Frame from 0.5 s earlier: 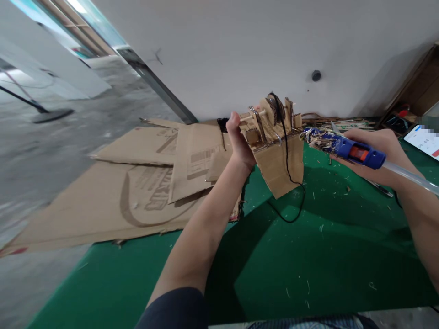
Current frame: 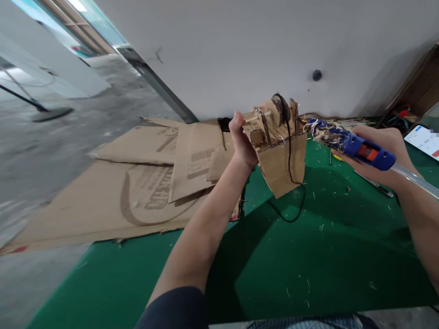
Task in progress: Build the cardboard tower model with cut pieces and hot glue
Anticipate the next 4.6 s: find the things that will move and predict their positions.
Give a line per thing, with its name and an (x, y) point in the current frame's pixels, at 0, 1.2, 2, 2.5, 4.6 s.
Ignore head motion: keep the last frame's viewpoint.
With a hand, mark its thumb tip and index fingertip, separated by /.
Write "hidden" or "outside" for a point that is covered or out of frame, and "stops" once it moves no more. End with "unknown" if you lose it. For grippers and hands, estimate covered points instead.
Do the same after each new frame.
blue hot glue gun: (353, 145) (346, 150) (345, 151) (348, 147) (352, 149)

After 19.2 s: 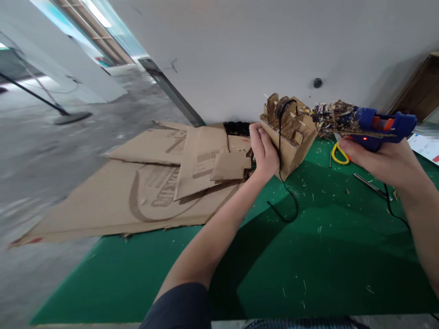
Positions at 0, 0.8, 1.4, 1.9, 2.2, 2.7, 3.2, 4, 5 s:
blue hot glue gun: (366, 122) (361, 127) (363, 124) (366, 122) (360, 128) (356, 132) (355, 132) (345, 138) (378, 114)
right hand: (336, 144)/(344, 148) (333, 147)/(333, 151) (334, 143)/(338, 147) (335, 143)/(338, 145) (331, 146)/(341, 156) (332, 149)/(336, 155) (331, 148)/(346, 158) (326, 152)/(346, 162) (358, 127)/(362, 119)

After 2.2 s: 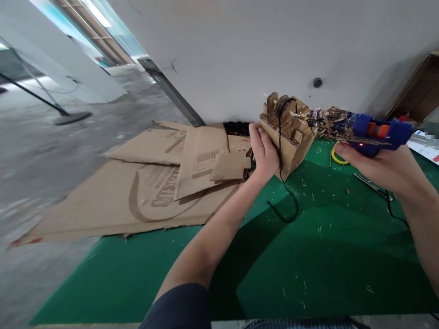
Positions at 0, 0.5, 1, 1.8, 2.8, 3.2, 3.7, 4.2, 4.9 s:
blue hot glue gun: (361, 127) (356, 132) (355, 132) (345, 138) (379, 114) (327, 152) (324, 154) (323, 165) (323, 165)
left hand: (260, 129)/(268, 133) (260, 129)/(268, 132) (261, 129)/(268, 130) (261, 128)/(267, 129) (257, 124)/(262, 130) (262, 133)/(266, 136) (280, 160)/(273, 150) (263, 142)/(249, 127) (278, 144)/(275, 149)
right hand: (331, 146)/(342, 155) (332, 148)/(336, 154) (332, 147)/(346, 158) (326, 152)/(346, 161) (358, 127)/(362, 119) (334, 155)/(332, 140) (330, 158)/(329, 152) (337, 143)/(327, 130) (289, 138)/(298, 146)

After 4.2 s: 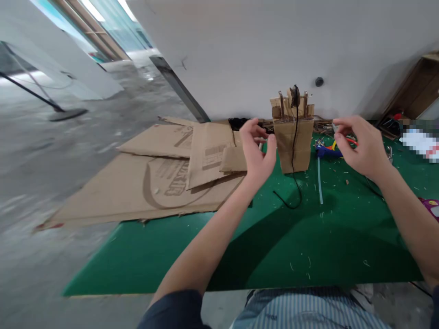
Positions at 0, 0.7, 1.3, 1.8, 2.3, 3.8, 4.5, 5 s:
cardboard tower model with pulley: (294, 135) (294, 134) (295, 135) (294, 137) (294, 137) (300, 131) (304, 136) (303, 141)
black string: (293, 167) (292, 165) (291, 168) (309, 151) (317, 142) (313, 158) (311, 181) (310, 194)
left hand: (272, 134)/(259, 121) (283, 137)/(281, 142) (284, 137)/(280, 144) (275, 104)/(293, 88) (291, 75)/(301, 80) (273, 114)/(279, 109) (293, 125)/(296, 125) (292, 129)/(296, 127)
right hand: (337, 136)/(328, 125) (293, 132)/(301, 140) (297, 144)/(299, 150) (306, 109)/(306, 113) (321, 92)/(316, 98) (314, 138)/(313, 144) unknown

